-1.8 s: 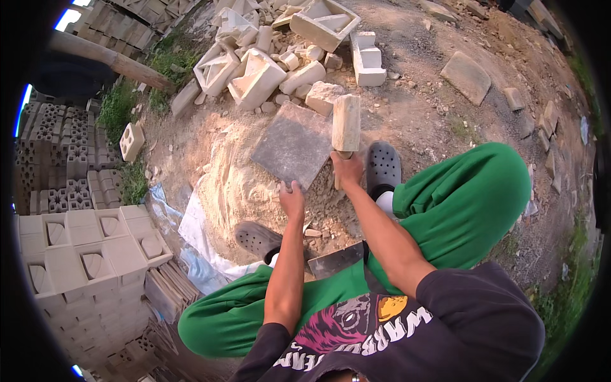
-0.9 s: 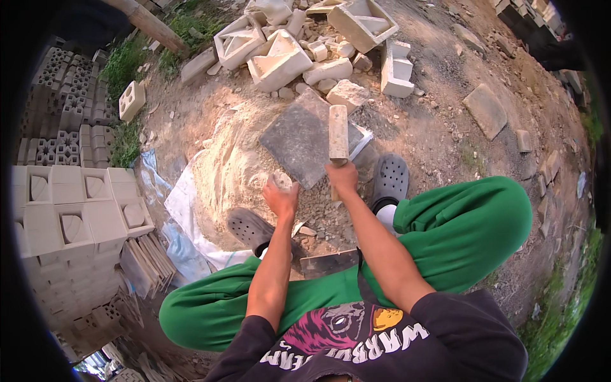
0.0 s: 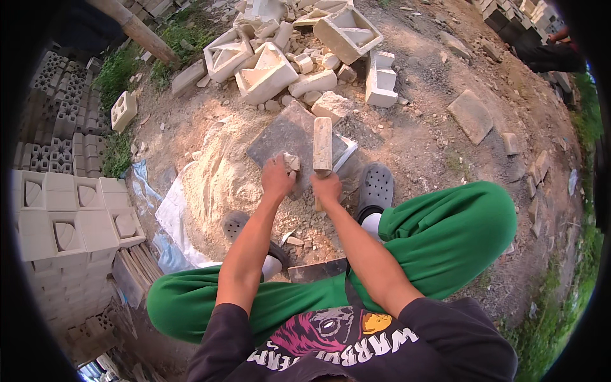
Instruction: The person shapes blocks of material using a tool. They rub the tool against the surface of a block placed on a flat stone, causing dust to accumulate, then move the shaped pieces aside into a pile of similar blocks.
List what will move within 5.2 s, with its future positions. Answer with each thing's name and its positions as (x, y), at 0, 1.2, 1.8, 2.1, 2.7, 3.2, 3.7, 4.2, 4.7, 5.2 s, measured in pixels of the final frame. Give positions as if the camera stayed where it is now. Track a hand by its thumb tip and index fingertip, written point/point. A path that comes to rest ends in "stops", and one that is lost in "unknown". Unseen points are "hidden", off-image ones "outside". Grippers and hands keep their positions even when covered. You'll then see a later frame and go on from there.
left hand: (295, 174)/(277, 155) (291, 180)/(273, 177) (293, 171)/(286, 152) (292, 163)/(288, 152) (305, 170)/(283, 157) (294, 166)/(279, 154) (296, 169)/(281, 156) (291, 172)/(277, 163) (292, 171)/(279, 162) (285, 177)/(273, 169)
right hand: (313, 174)/(321, 177) (321, 175)/(329, 175) (320, 185)/(328, 182) (329, 181)/(337, 179) (332, 187)/(340, 187) (322, 172)/(331, 170) (320, 182)/(328, 176) (317, 184)/(321, 182) (326, 176)/(330, 177) (316, 179)/(324, 182)

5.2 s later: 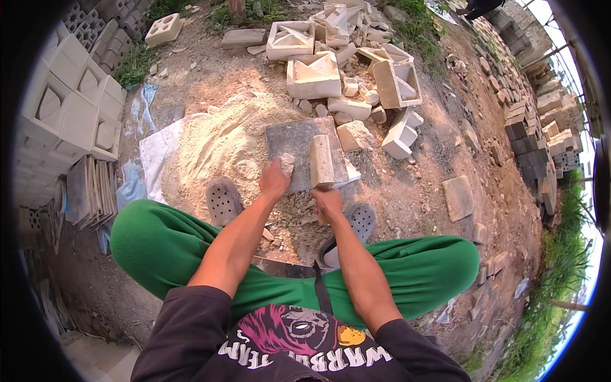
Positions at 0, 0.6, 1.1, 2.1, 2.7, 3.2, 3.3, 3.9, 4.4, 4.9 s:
wooden mallet: (322, 161) (316, 160) (309, 160) (314, 152) (312, 156) (308, 163) (311, 166) (321, 161) (332, 160) (317, 160)
left hand: (287, 172)/(279, 160) (287, 172)/(283, 160) (288, 166)/(289, 156) (288, 172)/(283, 155) (286, 171)/(282, 160) (284, 170)/(282, 156) (285, 171)/(283, 158) (294, 179)/(293, 168) (301, 177)/(302, 161) (286, 180)/(281, 163)
right hand: (313, 188)/(317, 194) (309, 191)/(314, 194) (307, 188)/(315, 185) (304, 183)/(309, 185) (305, 188)/(312, 191) (305, 195)/(313, 195) (306, 194)/(312, 193) (309, 194)/(311, 195) (319, 190)/(321, 195) (308, 193)/(315, 193)

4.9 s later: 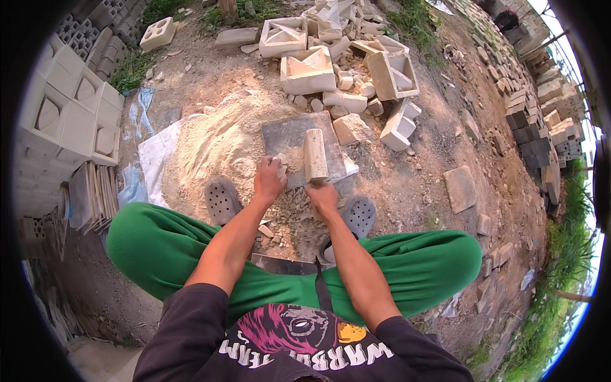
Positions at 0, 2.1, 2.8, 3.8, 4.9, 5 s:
wooden mallet: (315, 156) (315, 140) (320, 142) (316, 144) (308, 154) (309, 158)
right hand: (307, 189)/(315, 189) (309, 173)/(316, 173) (305, 170)/(312, 167) (306, 176)/(312, 174) (307, 190)/(314, 190) (303, 189)/(312, 187)

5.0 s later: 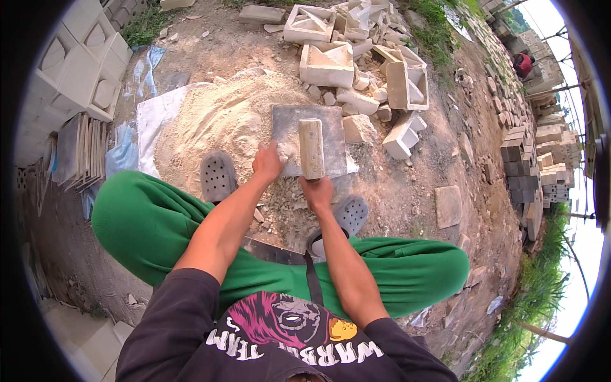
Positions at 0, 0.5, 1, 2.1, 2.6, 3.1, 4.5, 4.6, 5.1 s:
wooden mallet: (311, 149) (308, 148) (302, 142) (329, 134) (326, 136) (315, 141) (319, 136) (327, 121) (318, 140)
right hand: (301, 179)/(309, 179) (302, 180)/(307, 183) (301, 177)/(309, 177) (314, 165)/(319, 166) (310, 167)/(315, 169) (305, 169)/(311, 169) (310, 171)/(313, 173) (315, 157)/(317, 158) (308, 171)/(309, 175)

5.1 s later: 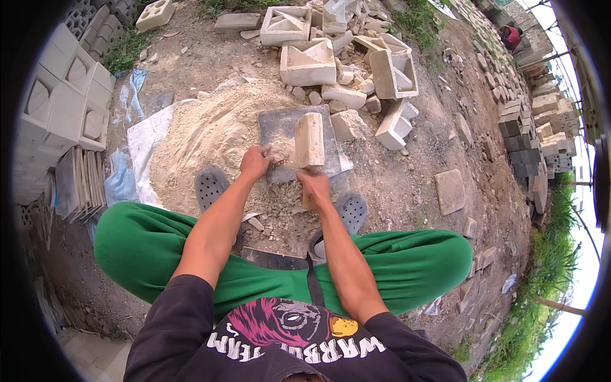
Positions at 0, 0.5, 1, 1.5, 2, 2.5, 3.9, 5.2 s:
left hand: (274, 158)/(270, 146) (271, 157)/(266, 145) (273, 158)/(267, 146) (271, 158)/(267, 144) (279, 159)/(277, 139) (268, 143)/(267, 146) (272, 165)/(273, 145) (273, 163)/(271, 149)
right hand: (302, 174)/(304, 177) (300, 180)/(302, 183) (296, 171)/(299, 172) (296, 177)/(300, 175) (293, 178)/(296, 179) (290, 179)/(293, 179) (291, 177)/(297, 175) (294, 175)/(300, 174)

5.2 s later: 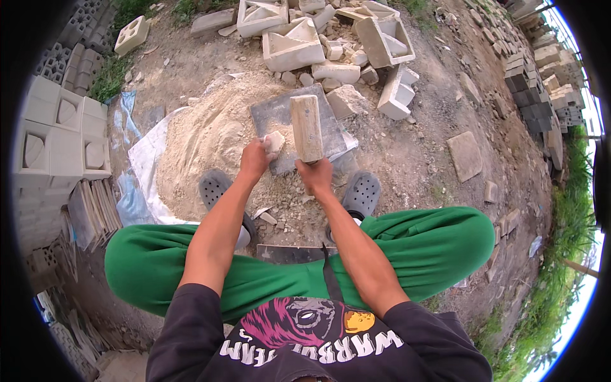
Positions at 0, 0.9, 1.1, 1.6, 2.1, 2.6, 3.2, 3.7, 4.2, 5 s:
wooden mallet: (306, 129) (294, 127) (294, 127) (298, 123) (305, 114) (310, 109) (303, 124) (294, 130) (304, 130) (298, 131)
right hand: (296, 164)/(303, 162) (295, 163)/(302, 161) (298, 165)/(306, 164) (296, 162)/(304, 157) (303, 155)/(311, 152) (305, 148)/(311, 150) (295, 157)/(303, 156) (298, 164)/(306, 164) (299, 165)/(310, 168) (300, 167)/(308, 163)

